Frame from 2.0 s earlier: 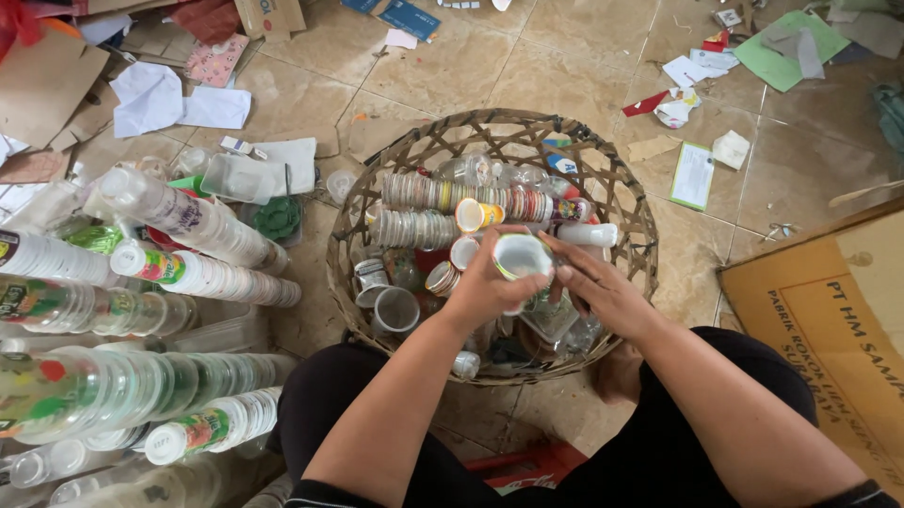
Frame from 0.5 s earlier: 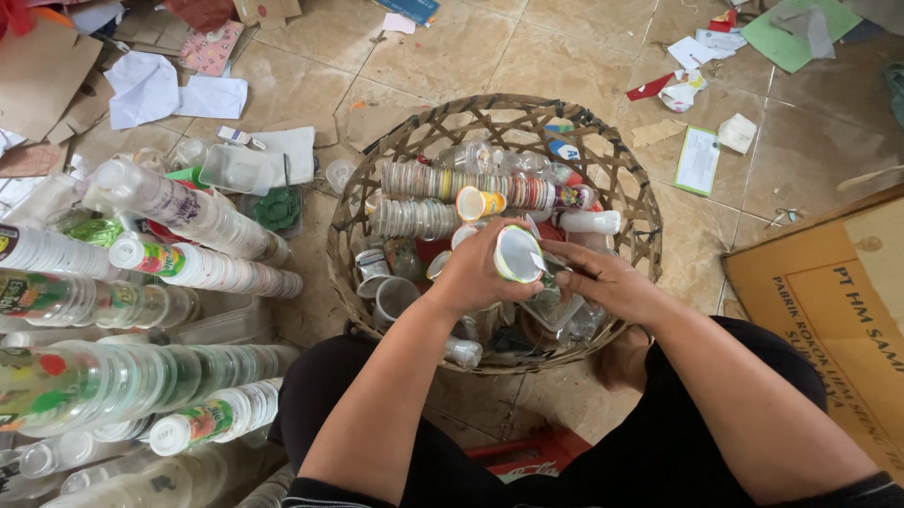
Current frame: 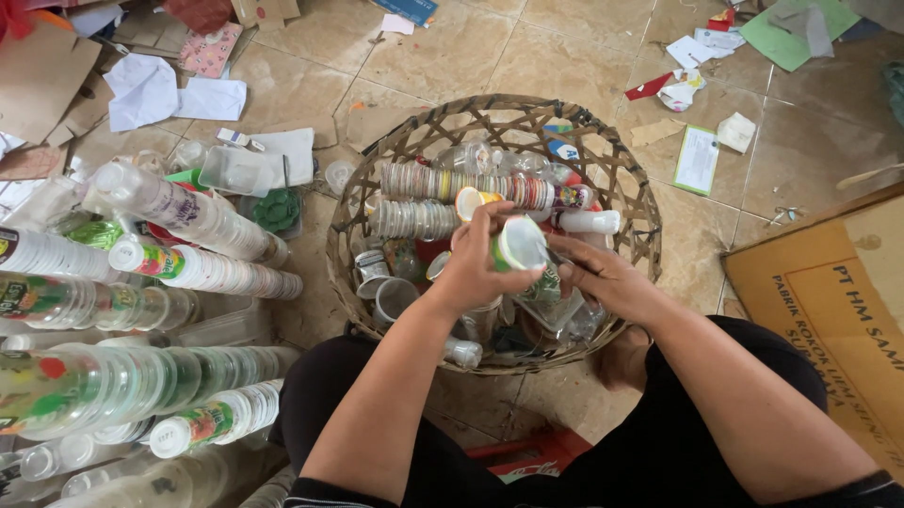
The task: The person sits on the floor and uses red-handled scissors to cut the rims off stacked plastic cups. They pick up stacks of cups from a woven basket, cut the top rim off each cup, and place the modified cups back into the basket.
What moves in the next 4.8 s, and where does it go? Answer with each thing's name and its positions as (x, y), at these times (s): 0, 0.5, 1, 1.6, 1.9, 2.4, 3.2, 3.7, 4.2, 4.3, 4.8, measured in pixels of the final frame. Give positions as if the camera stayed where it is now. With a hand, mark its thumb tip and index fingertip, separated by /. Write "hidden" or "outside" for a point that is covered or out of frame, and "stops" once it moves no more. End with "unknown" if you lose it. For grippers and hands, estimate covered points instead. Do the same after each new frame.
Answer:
white plastic cup with green fruit label: (517, 247) (515, 246) (516, 247) (524, 258) (520, 245) (521, 253) (526, 256) (528, 283) (531, 250) stops
red-handled scissors: (559, 261) (553, 261) (558, 263) (561, 262) (558, 263) (559, 260) (567, 255) (566, 285) (602, 273) (596, 273) (574, 270)
left hand: (540, 279)/(515, 207) (541, 276)/(516, 214) (538, 278)/(515, 215) (545, 293)/(521, 234) (542, 279)/(523, 209) (547, 288)/(524, 226) (548, 293)/(528, 236) (537, 323)/(530, 278) (552, 290)/(536, 213) (547, 280)/(524, 208) (555, 269)/(522, 211)
right hand: (563, 269)/(546, 241) (555, 274)/(542, 248) (561, 272)/(544, 249) (561, 268)/(545, 246) (563, 273)/(544, 244) (560, 266)/(543, 247) (572, 260)/(557, 235) (552, 279)/(528, 253) (591, 237)/(576, 208) (587, 244)/(569, 214) (571, 262)/(558, 222)

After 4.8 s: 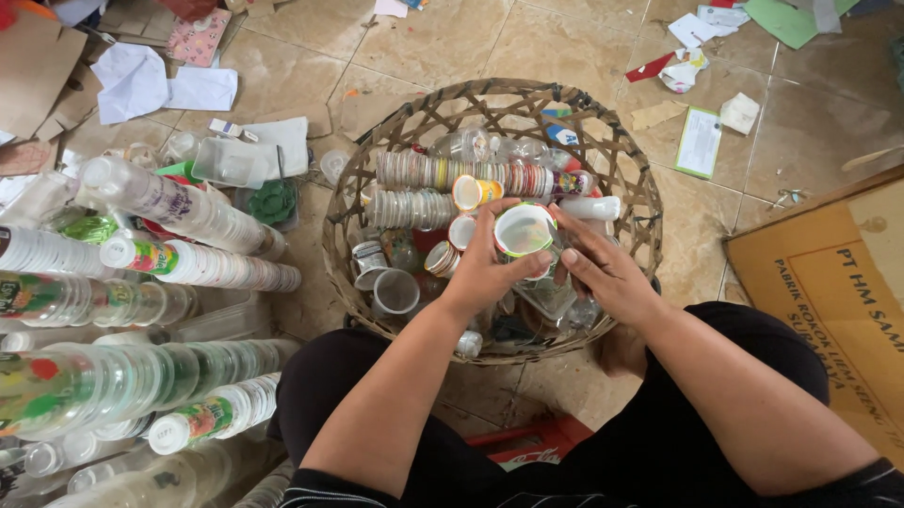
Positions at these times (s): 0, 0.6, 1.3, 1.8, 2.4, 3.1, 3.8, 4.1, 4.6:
white plastic cup with green fruit label: (523, 236) (532, 264) (515, 263) (515, 240) (516, 236) (522, 239) stops
red-handled scissors: (572, 260) (586, 266) (589, 281) (566, 261) (561, 256) stops
left hand: (552, 260)/(518, 200) (536, 249)/(527, 213) (501, 220)/(519, 205) (540, 252)/(510, 197) (548, 257)/(512, 199) (549, 261)/(520, 204) (540, 258)/(516, 200) stops
right hand: (568, 252)/(555, 211) (584, 238)/(564, 209) (575, 255)/(556, 216) (563, 261)/(548, 214) (559, 257)/(544, 215) (560, 253)/(545, 216) (566, 251)/(548, 216) stops

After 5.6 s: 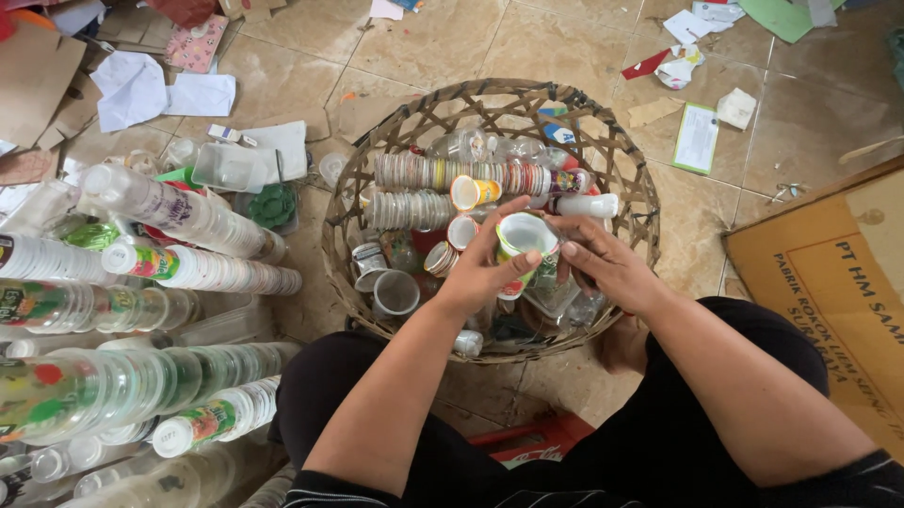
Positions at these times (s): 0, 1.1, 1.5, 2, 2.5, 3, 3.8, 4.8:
left hand: (534, 259)/(520, 200) (543, 266)/(530, 214) (540, 273)/(533, 221) (535, 253)/(515, 197) (549, 262)/(523, 208) (547, 260)/(521, 209) (543, 262)/(520, 213) (544, 266)/(525, 216)

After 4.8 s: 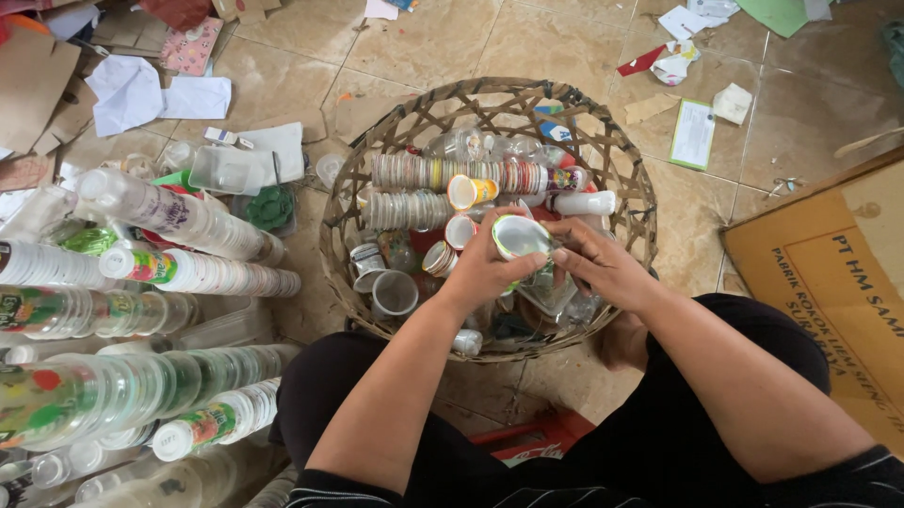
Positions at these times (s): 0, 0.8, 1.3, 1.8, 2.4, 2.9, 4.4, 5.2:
white plastic cup with green fruit label: (518, 247) (519, 251) (516, 242) (515, 241) (522, 252) (517, 241) (521, 240) (483, 249)
red-handled scissors: (557, 250) (561, 253) (558, 249) (554, 246) (562, 248) (552, 250) (561, 241) (612, 265)
left hand: (541, 264)/(521, 215) (539, 263)/(524, 219) (530, 251)/(509, 198) (546, 261)/(515, 209) (537, 268)/(526, 215) (548, 266)/(521, 215) (546, 268)/(515, 209) (497, 246)/(464, 206)
right hand: (558, 251)/(542, 228) (560, 256)/(541, 228) (560, 255)/(542, 219) (557, 254)/(539, 221) (564, 247)/(544, 227) (556, 257)/(539, 228) (566, 241)/(548, 217) (578, 253)/(588, 243)

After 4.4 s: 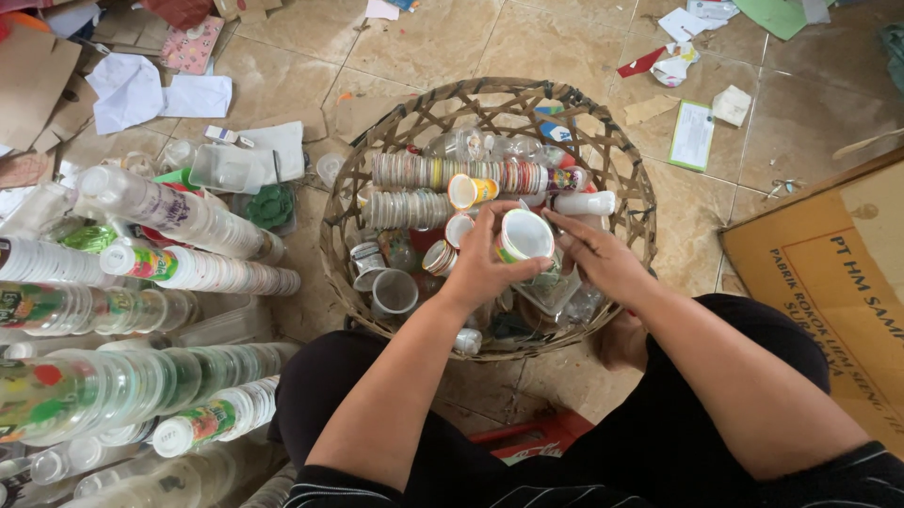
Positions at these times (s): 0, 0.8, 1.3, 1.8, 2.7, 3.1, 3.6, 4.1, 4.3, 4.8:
white plastic cup with green fruit label: (523, 238) (485, 245) (492, 212) (400, 208) (231, 419) (237, 452) stops
red-handled scissors: (562, 240) (612, 264) (581, 310) (507, 283) (234, 391) (230, 404) (586, 208) (527, 242) (517, 232) (554, 237)
white plastic cup with red rim: (459, 231) (459, 231) (459, 231) (459, 231) (459, 231) (459, 231) (459, 231) (459, 231) (459, 231) (505, 253)
left hand: (548, 267)/(517, 207) (498, 244)/(465, 204) (467, 219)/(449, 185) (358, 202)/(391, 180) (353, 222)/(380, 214) (401, 200)/(423, 195) (368, 216)/(394, 205) (366, 215)/(391, 199) (383, 206)/(404, 191) (442, 212)/(441, 198)
right hand: (567, 240)/(549, 215) (578, 252)/(589, 242) (553, 242)/(546, 238) (450, 209)/(449, 160) (253, 412)/(213, 388) (243, 450)/(206, 395) (541, 232)/(544, 209) (508, 250)/(528, 247) (503, 243)/(521, 240) (533, 235)/(547, 239)

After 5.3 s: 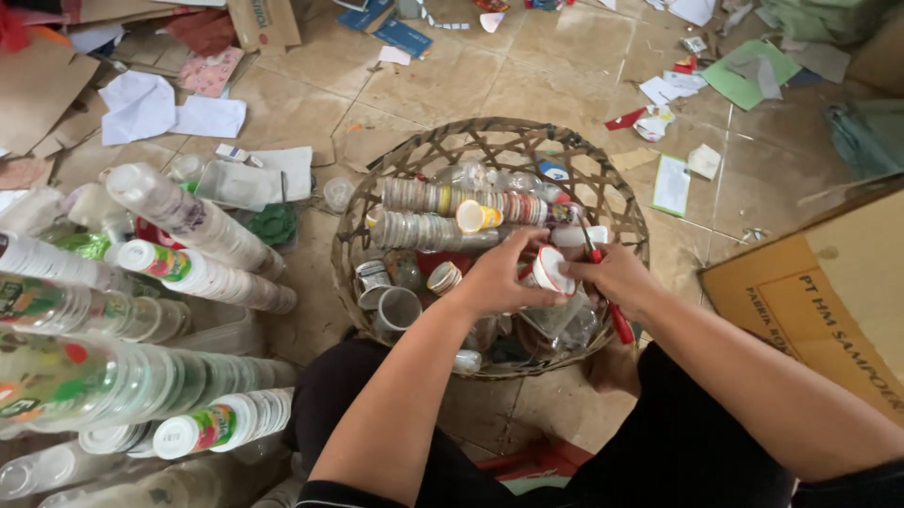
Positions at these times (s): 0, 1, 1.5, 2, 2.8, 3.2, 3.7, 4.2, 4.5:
red-handled scissors: (600, 271) (563, 271) (560, 260) (559, 258) stops
white plastic cup with red rim: (549, 272) (549, 218) (548, 217) (548, 215) (554, 218) stops
left hand: (562, 303)/(549, 233) (549, 275)/(538, 207) (551, 268)/(526, 211) (549, 265)/(521, 210) (556, 261)/(523, 214) (554, 265)/(520, 216) (556, 267)/(520, 217) (560, 258)/(524, 213) (559, 267)/(525, 217)
right hand: (566, 269)/(570, 267) (569, 279)/(554, 248) (569, 273)/(551, 244) (567, 270)/(549, 243) (568, 266)/(551, 239) stops

